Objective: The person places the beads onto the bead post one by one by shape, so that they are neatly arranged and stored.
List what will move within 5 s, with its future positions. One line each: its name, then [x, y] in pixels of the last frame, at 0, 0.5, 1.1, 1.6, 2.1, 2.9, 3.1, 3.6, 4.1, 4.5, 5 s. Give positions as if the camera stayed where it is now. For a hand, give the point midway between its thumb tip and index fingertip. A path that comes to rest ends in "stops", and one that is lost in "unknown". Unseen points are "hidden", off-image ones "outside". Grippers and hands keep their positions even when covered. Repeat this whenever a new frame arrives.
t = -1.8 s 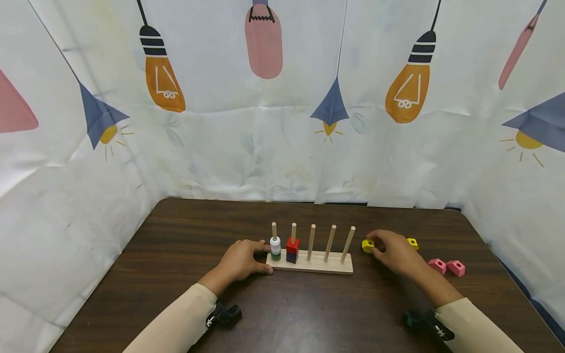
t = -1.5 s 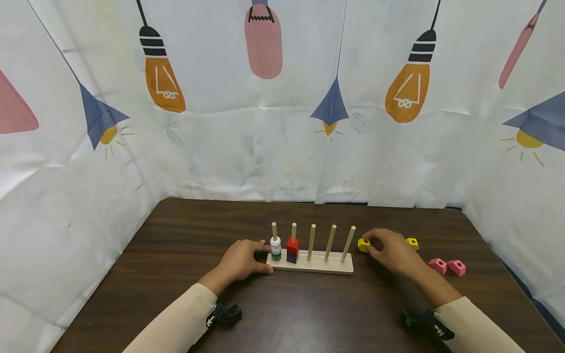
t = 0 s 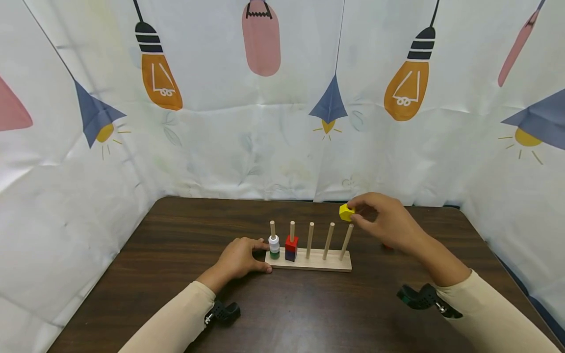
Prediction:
yellow wooden bead: [346, 213] [331, 214] [318, 217] [312, 219] [310, 225] [310, 233] [309, 236] [308, 244] [308, 253] stops
right hand: [343, 216] [328, 217] [314, 219] [306, 221] [303, 226] [303, 227] [308, 223] [310, 231] [308, 240] [308, 242] [316, 257]

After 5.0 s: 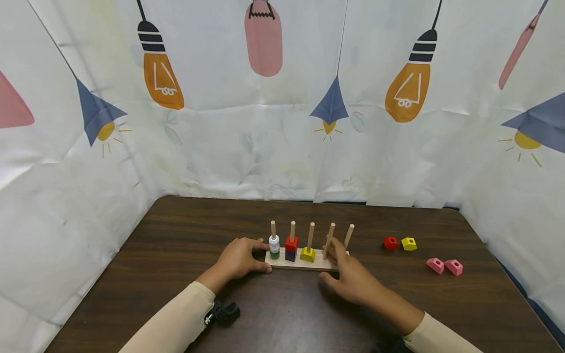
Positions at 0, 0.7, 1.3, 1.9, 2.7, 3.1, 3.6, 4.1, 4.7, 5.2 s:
red wooden bead: [390, 243] [390, 243] [390, 243] [382, 245] [368, 237] [366, 229] [362, 217] [353, 215] [339, 218] [328, 217]
right hand: [317, 257] [345, 270] [381, 243] [375, 245] [360, 237] [360, 229] [357, 219] [346, 219] [331, 222] [321, 221]

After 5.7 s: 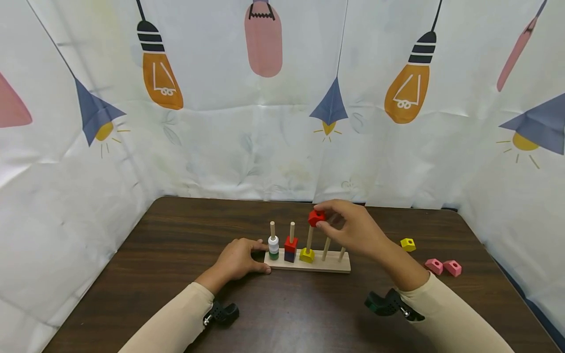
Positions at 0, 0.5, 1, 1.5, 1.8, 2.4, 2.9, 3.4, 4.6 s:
red wooden bead: [316, 218] [312, 223] [310, 230] [310, 239] [309, 246] stops
right hand: [309, 221] [303, 226] [301, 229] [311, 227] [310, 232] [309, 238] [318, 247] [345, 252] [400, 244]

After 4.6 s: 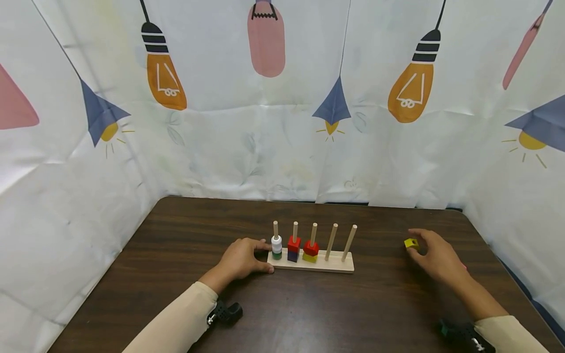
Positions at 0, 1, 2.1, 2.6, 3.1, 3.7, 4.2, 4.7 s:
yellow wooden bead: [411, 244] [393, 240] [373, 227] [367, 220] [356, 219] [341, 219] [329, 217] [318, 218]
right hand: [404, 244] [388, 242] [369, 229] [363, 222] [351, 223] [335, 222] [323, 221] [311, 221]

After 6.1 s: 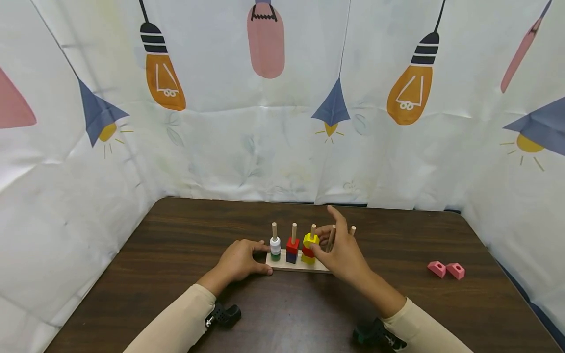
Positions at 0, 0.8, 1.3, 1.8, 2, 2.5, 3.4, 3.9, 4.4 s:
pink wooden bead: [437, 269] [437, 269] [437, 269] [437, 268] [437, 268] [436, 267] [418, 261] [396, 255] [378, 236]
right hand: [311, 228] [316, 242] [339, 256] [386, 254] [403, 255] [422, 264] [413, 262] [390, 256] [374, 240]

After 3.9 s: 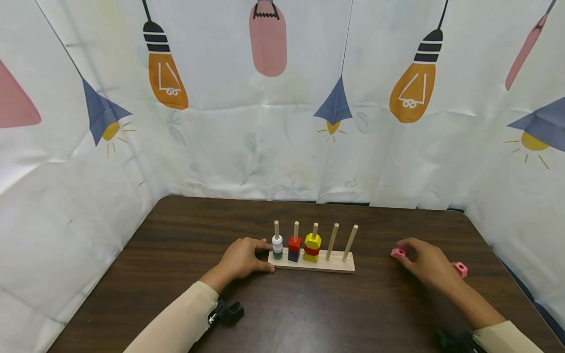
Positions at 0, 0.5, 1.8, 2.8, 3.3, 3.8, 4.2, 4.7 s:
pink wooden bead: [398, 254] [380, 235] [342, 221] [332, 238] [329, 249] [327, 257] stops
right hand: [393, 255] [376, 239] [337, 226] [329, 230] [325, 250] [323, 259] [325, 258] [354, 256]

